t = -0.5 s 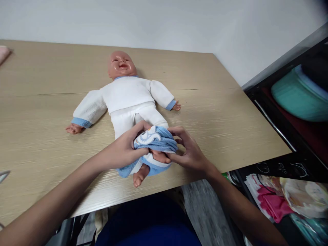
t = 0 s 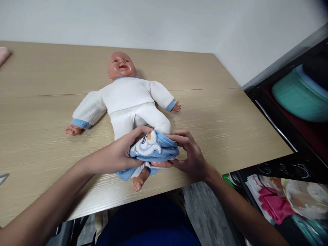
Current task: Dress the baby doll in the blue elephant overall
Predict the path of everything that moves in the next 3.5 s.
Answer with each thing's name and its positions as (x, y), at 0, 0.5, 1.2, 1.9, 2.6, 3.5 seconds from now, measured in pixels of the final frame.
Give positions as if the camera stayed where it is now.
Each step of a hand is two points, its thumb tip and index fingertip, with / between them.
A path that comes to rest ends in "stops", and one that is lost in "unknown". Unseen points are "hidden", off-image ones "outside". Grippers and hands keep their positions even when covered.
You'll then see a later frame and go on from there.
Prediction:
blue elephant overall: (153, 150) (155, 145) (150, 148) (140, 132) (132, 122) (141, 128)
left hand: (151, 161)/(157, 137) (156, 153)/(154, 147) (127, 161)/(124, 148) (117, 123)/(111, 128) (116, 100)/(111, 105) (115, 116)/(113, 119)
right hand: (164, 159)/(166, 138) (169, 150)/(166, 140) (162, 120)/(165, 126) (150, 106)/(154, 108) (146, 97)/(148, 98) (164, 103)/(160, 109)

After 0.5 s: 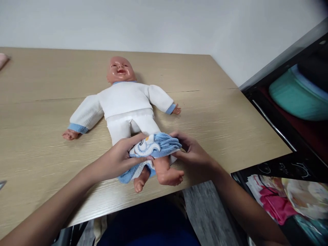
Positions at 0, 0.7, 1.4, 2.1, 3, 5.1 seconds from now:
baby doll in white outfit: (128, 108) (128, 108) (128, 108) (128, 108) (128, 108) (136, 108)
blue elephant overall: (153, 148) (148, 151) (138, 135) (130, 126) (139, 131) (142, 125)
left hand: (154, 157)/(151, 150) (124, 166)/(122, 152) (114, 126)/(108, 132) (113, 104)/(109, 108) (112, 120)/(111, 122) (117, 117)/(119, 115)
right hand: (167, 153)/(164, 143) (159, 123)/(163, 128) (147, 109)/(151, 111) (144, 99)/(146, 101) (161, 106)/(158, 111) (158, 105)/(159, 107)

